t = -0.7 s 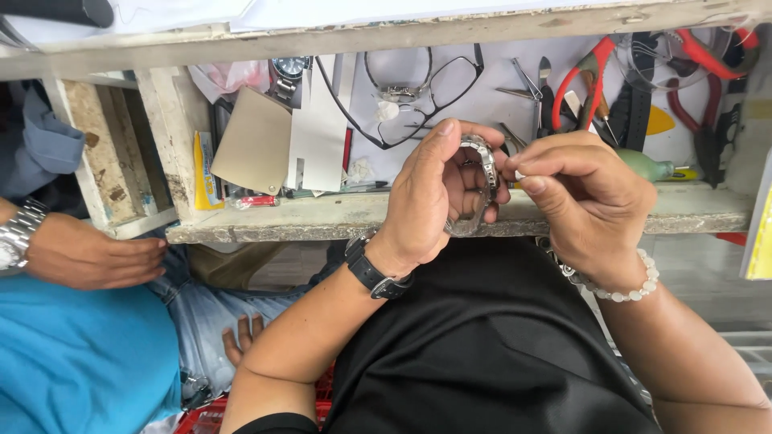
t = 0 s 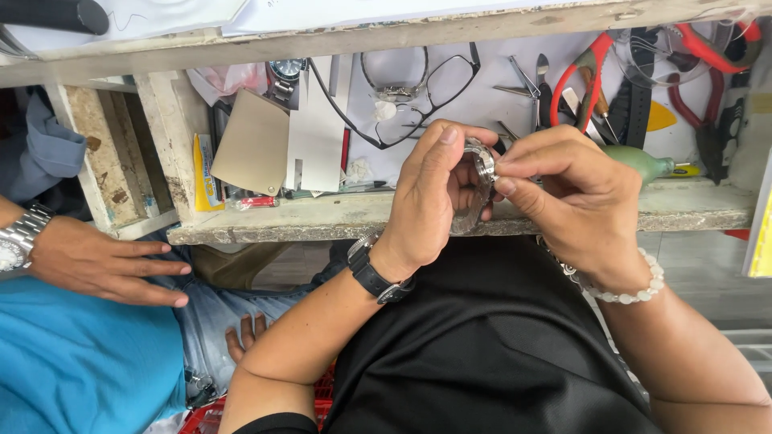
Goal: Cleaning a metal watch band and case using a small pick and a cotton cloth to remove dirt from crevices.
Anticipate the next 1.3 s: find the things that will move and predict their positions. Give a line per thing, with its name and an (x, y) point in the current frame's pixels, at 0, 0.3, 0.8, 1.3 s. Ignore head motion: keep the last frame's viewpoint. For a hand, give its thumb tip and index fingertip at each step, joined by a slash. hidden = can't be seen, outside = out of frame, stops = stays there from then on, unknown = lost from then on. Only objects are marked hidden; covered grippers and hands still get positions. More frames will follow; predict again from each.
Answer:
small white cotton wad: (495, 177) (515, 164) (546, 145) (525, 169)
left hand: (454, 131)/(493, 143) (468, 139)/(498, 151) (452, 124)/(502, 148) (452, 124)/(499, 147)
right hand: (498, 180)/(508, 172) (503, 190)/(517, 176) (551, 147)/(554, 135) (527, 172)/(534, 166)

